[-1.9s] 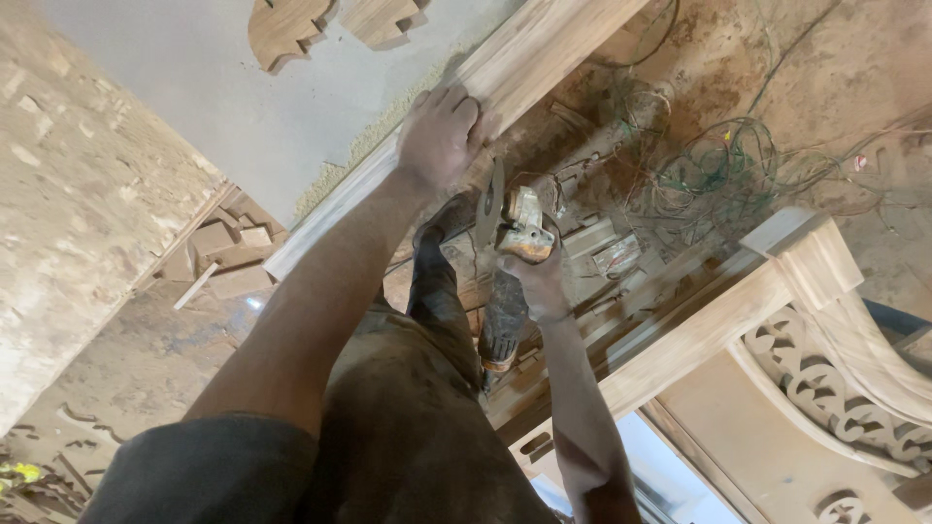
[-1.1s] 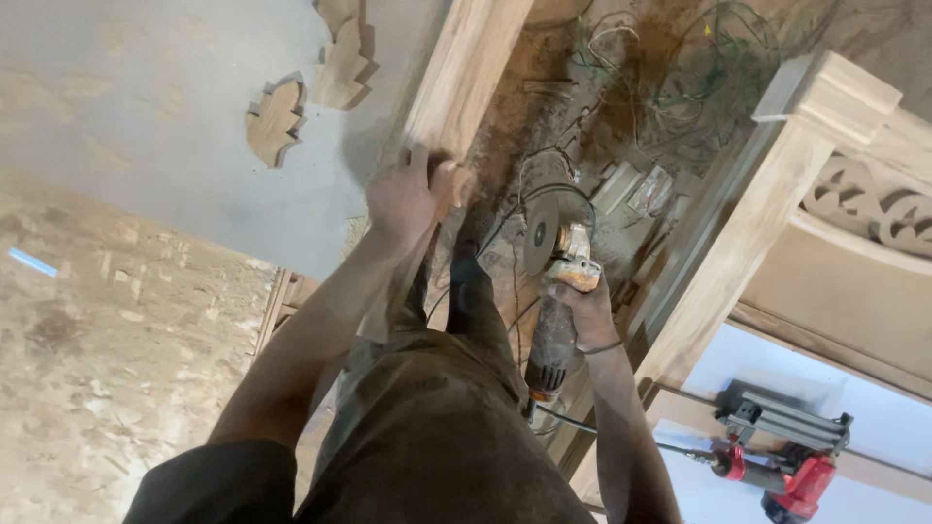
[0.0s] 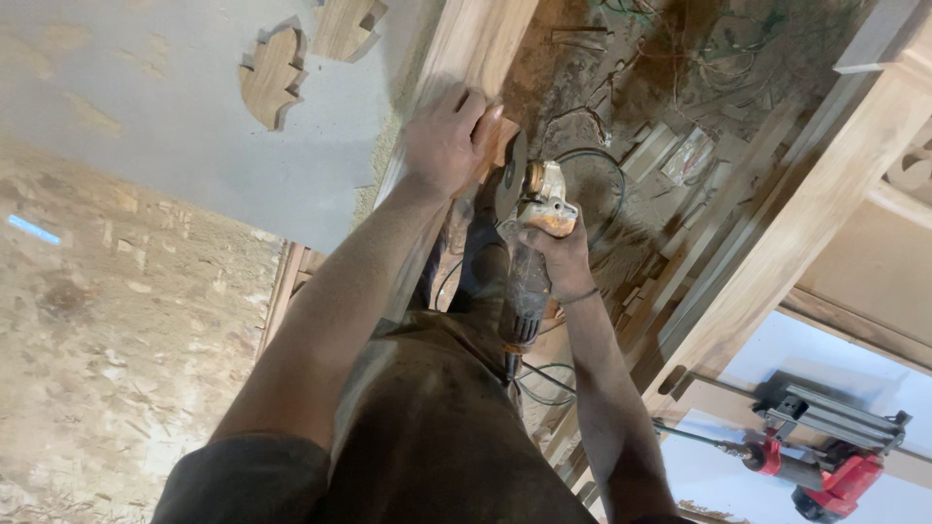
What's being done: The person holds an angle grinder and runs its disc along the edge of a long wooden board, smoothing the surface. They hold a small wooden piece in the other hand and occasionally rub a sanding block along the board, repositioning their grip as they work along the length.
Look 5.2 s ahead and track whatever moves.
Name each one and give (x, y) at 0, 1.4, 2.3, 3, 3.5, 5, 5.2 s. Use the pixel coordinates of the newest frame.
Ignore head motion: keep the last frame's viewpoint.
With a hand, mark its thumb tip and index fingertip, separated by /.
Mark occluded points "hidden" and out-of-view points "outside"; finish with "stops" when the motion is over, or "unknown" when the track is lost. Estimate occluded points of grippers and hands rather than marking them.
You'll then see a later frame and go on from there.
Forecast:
corded angle grinder: (534, 245) (552, 252) (556, 256) (543, 260) stops
left hand: (499, 111)/(481, 105) (492, 110)/(475, 109) (494, 106)/(477, 106) (469, 111)/(457, 124) (473, 111)/(460, 125) (475, 108)/(468, 110) (474, 106)/(462, 116)
right hand: (526, 234)/(544, 206) (533, 246)/(550, 204) (538, 255)/(554, 209) (526, 257)/(541, 212) (526, 261)/(543, 221) (528, 264)/(546, 225) (525, 256)/(544, 218)

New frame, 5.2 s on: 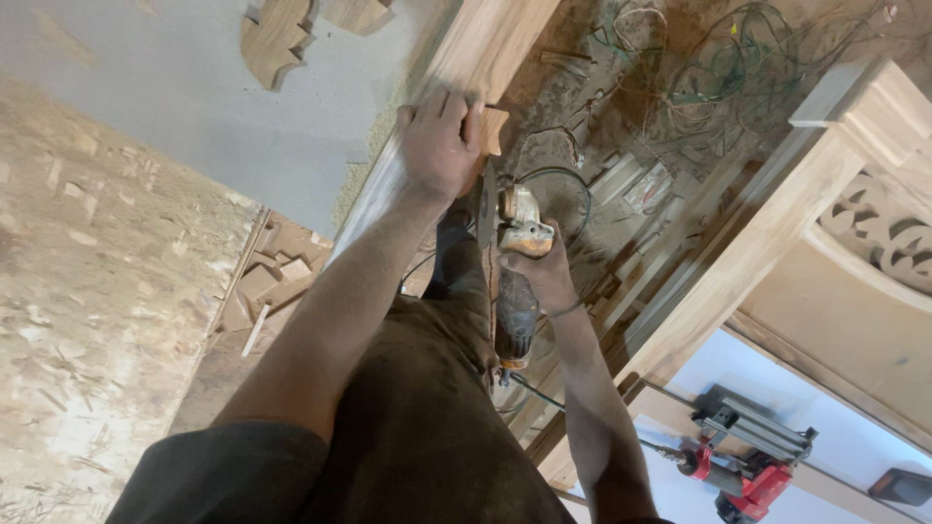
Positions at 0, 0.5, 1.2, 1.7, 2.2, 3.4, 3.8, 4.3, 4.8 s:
corded angle grinder: (520, 265) (532, 301) (528, 269) (539, 263) (534, 268) (520, 274) (492, 302) (513, 277) (516, 302)
leaf-shaped wooden piece: (486, 134) (459, 142) (465, 168) (464, 167) (467, 167) (467, 164) (468, 159) (465, 161) (452, 155)
left hand: (479, 105)/(465, 112) (437, 103)/(425, 101) (488, 101)/(466, 108) (493, 100)/(466, 107) (494, 99)/(470, 105) (465, 92)/(448, 109) (462, 88)/(447, 109) (453, 87)/(440, 106) (429, 95)/(422, 86)
right hand: (503, 258)/(525, 225) (520, 294)/(533, 268) (511, 270)/(525, 229) (523, 266)/(531, 220) (518, 273)/(533, 225) (503, 273)/(522, 229) (477, 295)/(502, 266) (498, 274)/(522, 240) (507, 296)/(527, 270)

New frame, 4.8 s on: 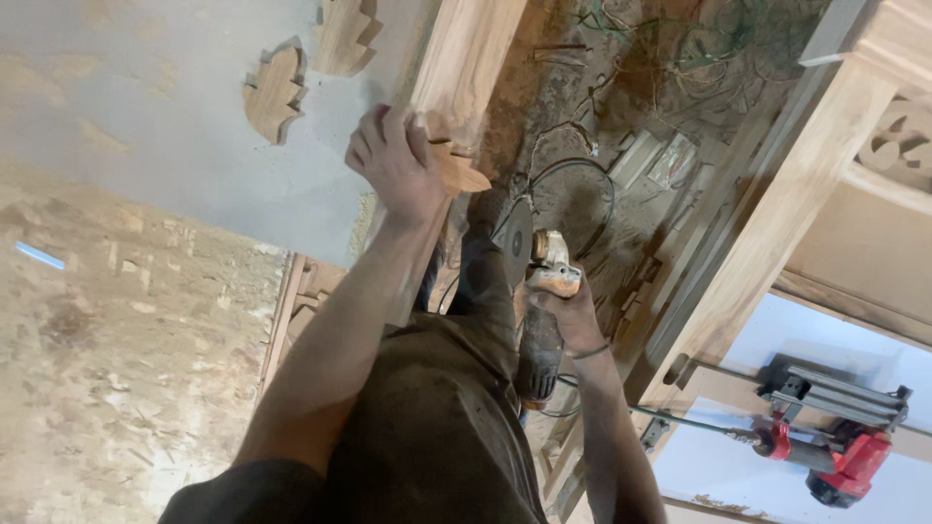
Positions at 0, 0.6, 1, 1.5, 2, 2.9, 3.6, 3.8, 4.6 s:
corded angle grinder: (546, 301) (544, 270) (529, 263) (528, 270) (553, 271) (558, 260) (549, 282) (546, 276) (547, 268)
leaf-shaped wooden piece: (451, 169) (469, 166) (472, 169) (471, 170) (478, 174) stops
left hand: (419, 118)/(410, 110) (457, 126)/(442, 139) (463, 131)/(446, 142) (460, 130)/(446, 141) (469, 133)/(454, 140) (465, 132)/(449, 141) (482, 134)/(456, 150) (483, 135)/(457, 149) (473, 134)/(454, 149)
right hand: (535, 297)/(551, 267) (535, 264)/(550, 230) (515, 254)/(534, 225) (514, 266)/(532, 231) (537, 276)/(547, 234) (541, 264)/(545, 222) (534, 288)/(540, 245) (529, 279)/(534, 233) (530, 273)/(535, 228)

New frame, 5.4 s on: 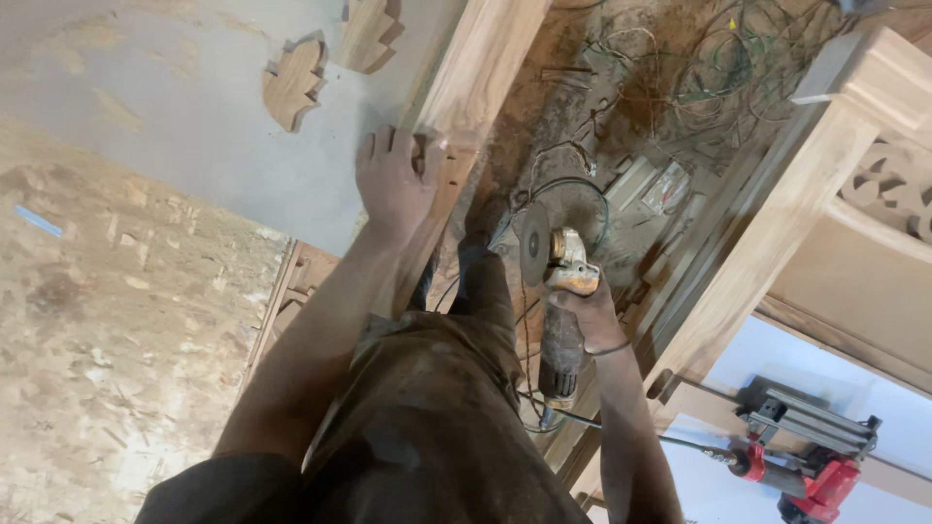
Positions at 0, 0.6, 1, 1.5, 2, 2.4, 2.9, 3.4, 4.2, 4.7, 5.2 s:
corded angle grinder: (565, 301) (539, 267) (542, 254) (543, 266) (547, 255) (523, 284) (537, 252) (515, 297) (518, 296) (526, 275) (545, 305)
leaf-shaped wooden piece: (441, 154) (484, 169) (486, 169) (485, 175) (486, 172) (484, 177) (484, 170) (483, 173) (485, 173) (483, 172) (455, 169)
left hand: (436, 144)/(417, 144) (492, 105)/(477, 97) (487, 103)/(474, 105) (488, 106)/(473, 113) (492, 104)/(478, 113) (483, 101)/(469, 115) (472, 102)/(459, 115) (468, 107)/(455, 116) (464, 103)/(455, 109) (458, 99)/(451, 112) (430, 108)/(421, 106)
right hand: (555, 295)/(568, 264) (525, 260)/(544, 228) (528, 250)/(545, 214) (529, 262)/(546, 225) (532, 255)/(551, 214) (507, 279)/(530, 244) (522, 249)/(540, 211) (500, 290)/(523, 253) (504, 290)/(524, 254) (512, 267)/(532, 233) (537, 294)/(549, 270)

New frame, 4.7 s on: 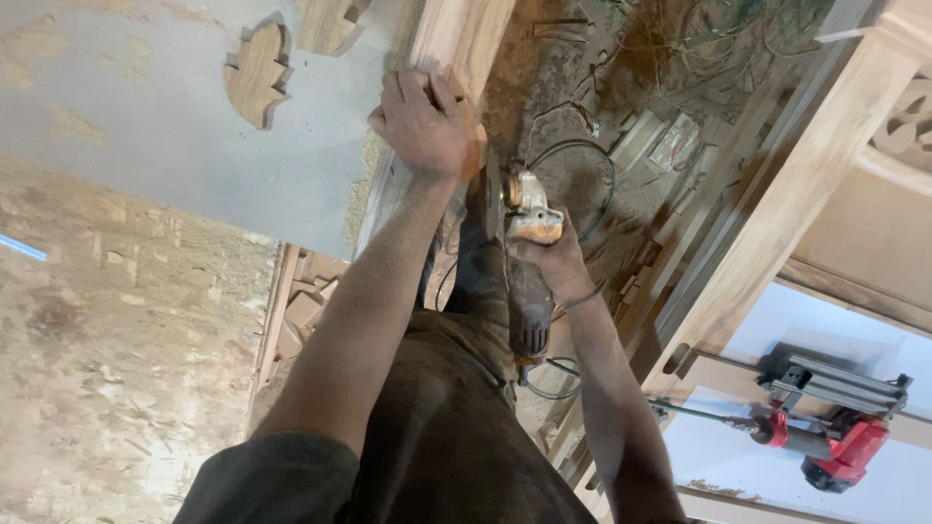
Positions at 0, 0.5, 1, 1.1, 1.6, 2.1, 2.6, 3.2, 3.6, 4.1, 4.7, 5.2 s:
corded angle grinder: (529, 253) (551, 283) (572, 276) (576, 273) (594, 268) (591, 271) (550, 243) (534, 255) (543, 257) (544, 263) (536, 261) (530, 243)
leaf-shaped wooden piece: (473, 148) (443, 149) (435, 145) (435, 151) (445, 167) (441, 176) (469, 124) stops
left hand: (439, 70)/(432, 85) (409, 83)/(399, 82) (447, 158)/(421, 118) (443, 171)/(418, 132) (431, 184)/(433, 156) (446, 139)/(428, 128) (468, 79)/(452, 84) (468, 78)/(455, 85) (468, 78)/(452, 88) (467, 78)/(453, 87) (462, 78)/(450, 89) (460, 79)/(448, 90)
right hand: (513, 246)/(532, 208) (542, 272)/(554, 246) (568, 265)/(572, 240) (569, 265)/(572, 241) (589, 258)/(591, 233) (586, 265)/(587, 236) (537, 239)/(550, 204) (519, 254)/(532, 209) (527, 256)/(540, 212) (526, 263)/(538, 214) (517, 258)/(535, 218) (515, 239)/(532, 204)

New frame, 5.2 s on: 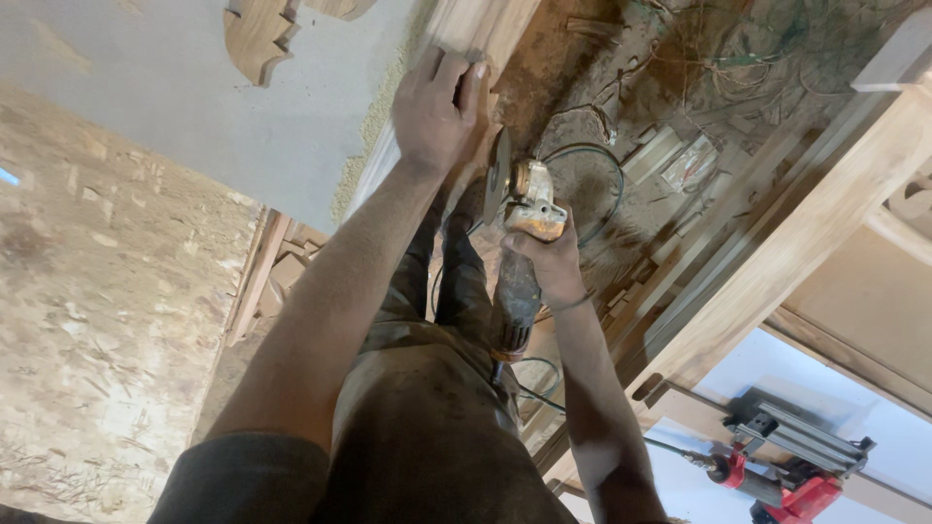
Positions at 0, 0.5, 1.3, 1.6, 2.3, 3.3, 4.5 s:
corded angle grinder: (526, 247) (534, 255) (575, 272) (568, 254) (574, 229) (591, 222) (602, 274)
leaf-shaped wooden piece: (485, 119) (486, 119) (478, 106) (491, 122) (493, 125) (491, 126) (466, 100)
left hand: (480, 66)/(466, 75) (482, 63)/(465, 78) (468, 71)/(456, 66) (499, 94)/(474, 91) (491, 87)/(470, 101) (486, 86)/(468, 103) (428, 45)/(414, 54)
right hand: (511, 241)/(535, 207) (517, 250)/(542, 206) (560, 271)/(574, 228) (550, 258)/(558, 211) (556, 235)/(557, 183) (574, 227)/(580, 167) (591, 272)/(592, 235)

